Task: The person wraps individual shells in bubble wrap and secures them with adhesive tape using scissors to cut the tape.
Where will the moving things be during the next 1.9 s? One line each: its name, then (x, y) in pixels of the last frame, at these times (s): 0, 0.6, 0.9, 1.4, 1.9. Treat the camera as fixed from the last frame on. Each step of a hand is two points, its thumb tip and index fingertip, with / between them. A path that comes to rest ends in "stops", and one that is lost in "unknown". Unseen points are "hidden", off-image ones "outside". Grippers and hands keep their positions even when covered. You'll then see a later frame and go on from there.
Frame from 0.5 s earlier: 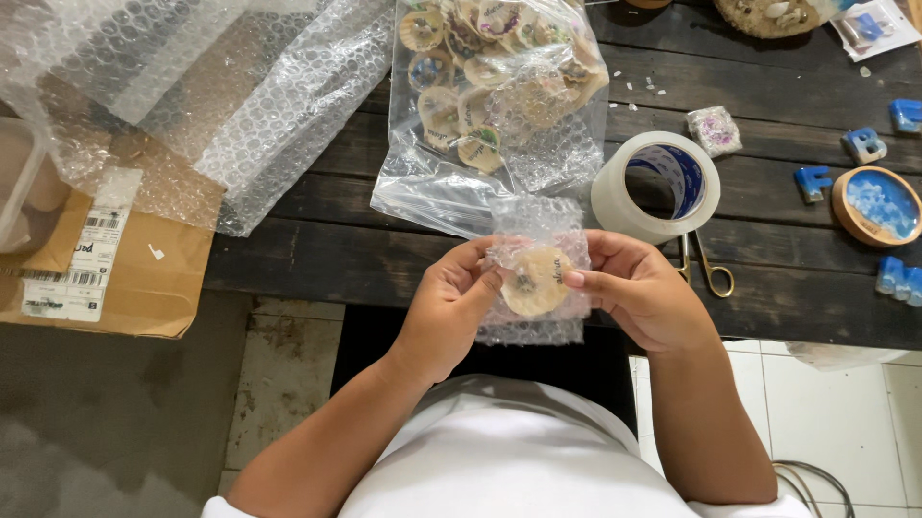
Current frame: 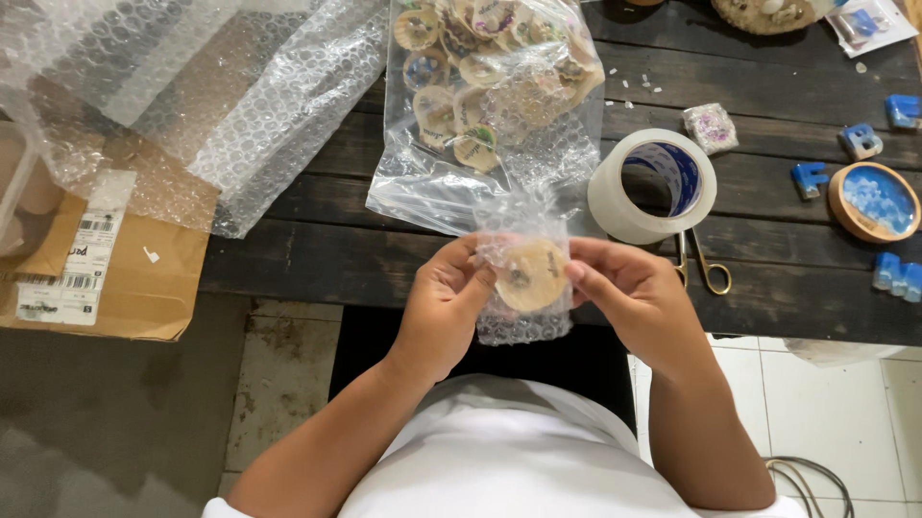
small piece of bubble wrap: (523, 270) (525, 272) (530, 275) (540, 279) (537, 266)
right hand: (564, 267)/(556, 248) (548, 276)/(539, 241) (566, 293)/(575, 217) (574, 263)/(571, 238) (568, 251)/(579, 230)

